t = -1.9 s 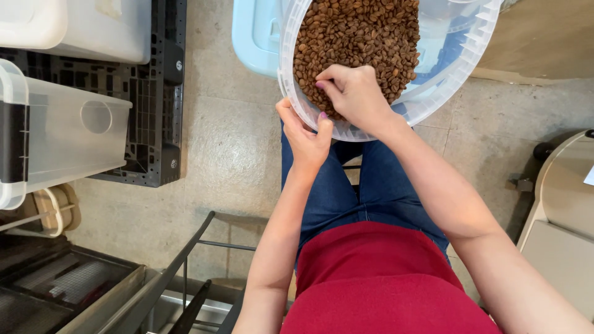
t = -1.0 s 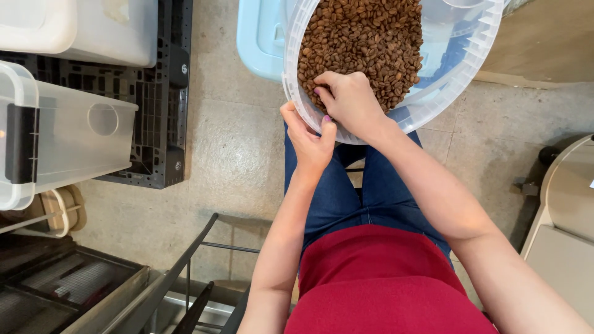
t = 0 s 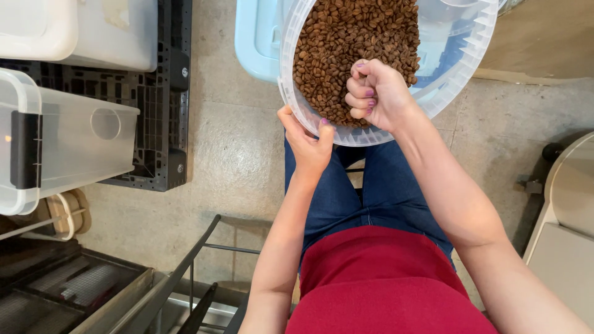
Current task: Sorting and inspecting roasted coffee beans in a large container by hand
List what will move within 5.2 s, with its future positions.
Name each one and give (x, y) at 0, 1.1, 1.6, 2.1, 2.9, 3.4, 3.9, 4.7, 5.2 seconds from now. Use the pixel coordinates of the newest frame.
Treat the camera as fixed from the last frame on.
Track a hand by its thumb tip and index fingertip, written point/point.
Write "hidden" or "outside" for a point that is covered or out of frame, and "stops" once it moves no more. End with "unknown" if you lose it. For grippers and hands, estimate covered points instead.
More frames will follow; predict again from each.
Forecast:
clear plastic bucket of coffee beans: (385, 51) (381, 54) (385, 54) (383, 52) (389, 52) (388, 53) (387, 53) (369, 43) (370, 43)
small handful of coffee beans: hidden hidden hidden hidden (374, 68) (394, 61) (391, 72) (476, 6) hidden
right hand: (358, 69)/(361, 78) (336, 60)/(327, 68) (301, 74)/(291, 65) (298, 80)/(301, 78) (369, 58)/(365, 55) (405, 43)/(384, 30) (403, 58)/(382, 40) outside outside

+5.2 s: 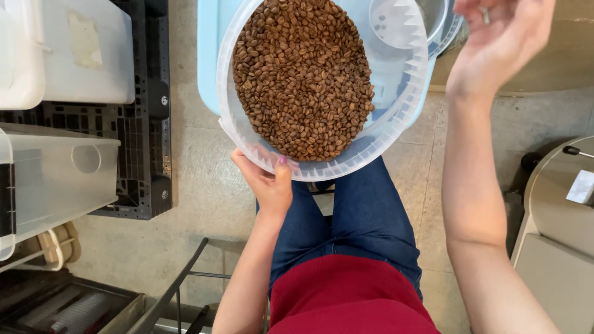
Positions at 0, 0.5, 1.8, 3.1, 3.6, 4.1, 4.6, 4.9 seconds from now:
clear plastic bucket of coffee beans: (322, 79) (351, 81) (360, 90) (356, 90) (356, 90) (360, 89) stops
left hand: (280, 160)/(258, 148) (307, 165)/(280, 148) (310, 166)/(284, 155) (306, 173)/(282, 160) (306, 170)/(282, 161) (310, 171)/(284, 156) stops
right hand: (534, 11)/outside (358, 83)/(358, 68) (291, 113)/(279, 112) (328, 95)/(326, 88) (356, 72)/(351, 84) (321, 86)/(314, 81) (318, 87)/(316, 83) (331, 80)/(328, 83)

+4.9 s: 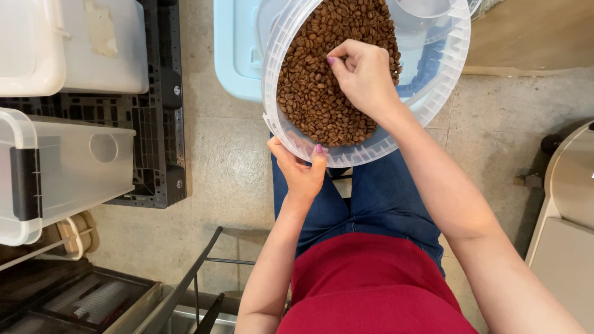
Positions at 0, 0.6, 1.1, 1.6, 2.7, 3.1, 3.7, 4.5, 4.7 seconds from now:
left hand: (317, 149)/(292, 133) (318, 148)/(292, 132) (318, 148)/(291, 131) (320, 145)/(295, 140) (314, 151)/(290, 145) (314, 151)/(289, 142) (313, 150)/(289, 140) stops
right hand: (334, 58)/(332, 62) (356, 66)/(351, 88) (358, 79)/(352, 89) (323, 87)/(314, 83) (338, 47)/(336, 36) (342, 45)/(338, 47) (357, 54)/(344, 65) (388, 73)/(380, 79) (368, 97)/(355, 96)

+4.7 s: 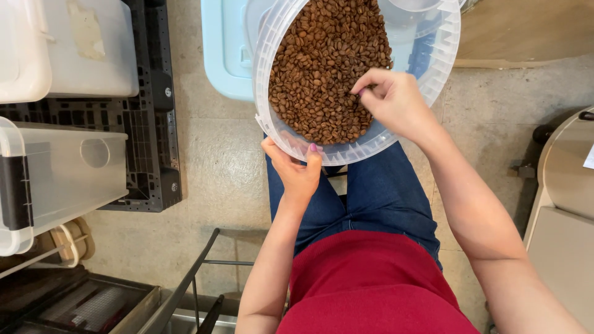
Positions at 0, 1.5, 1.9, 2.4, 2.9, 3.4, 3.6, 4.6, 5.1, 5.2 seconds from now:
right hand: (368, 96)/(355, 96) (361, 90)/(354, 95) (371, 87)/(360, 92) (334, 97)/(323, 83) (366, 88)/(366, 71) (365, 38)/(360, 31) (363, 31)/(357, 24) (353, 88)/(347, 90) (347, 92)/(333, 91) (340, 94)/(330, 89)

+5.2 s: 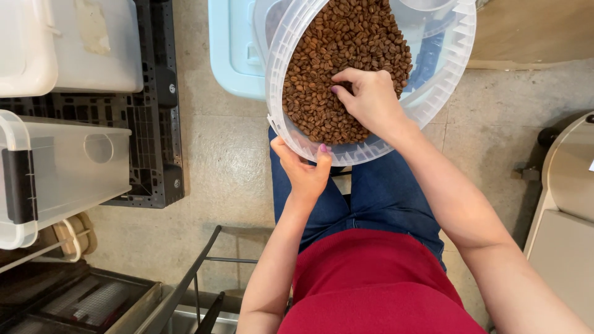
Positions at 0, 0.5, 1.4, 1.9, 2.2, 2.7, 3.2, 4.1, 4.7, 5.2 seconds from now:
right hand: (345, 88)/(334, 84) (341, 84)/(332, 85) (351, 85)/(343, 95) (334, 89)/(323, 86) (338, 72)/(332, 79) (345, 91)/(335, 104) (315, 114)/(303, 114) (312, 114)/(311, 112) (294, 85)/(280, 76) (356, 67)/(328, 63)

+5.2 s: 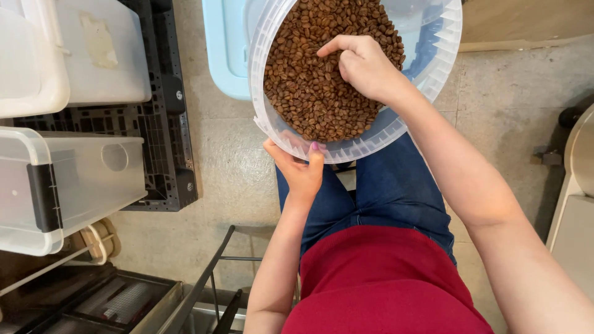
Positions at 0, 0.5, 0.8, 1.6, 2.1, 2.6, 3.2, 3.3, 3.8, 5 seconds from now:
clear plastic bucket of coffee beans: (356, 61) (365, 61) (363, 61) (363, 63) (365, 63) (363, 66) (370, 66) (370, 65) (371, 65) (366, 64)
right hand: (350, 61)/(322, 60) (294, 84)/(288, 76) (291, 84)/(289, 80) (282, 85)/(279, 86) (331, 75)/(322, 80) (361, 65)/(348, 66) (354, 91)/(344, 82) (366, 78)/(356, 68) (347, 78)/(341, 76) (381, 61)/(377, 65)

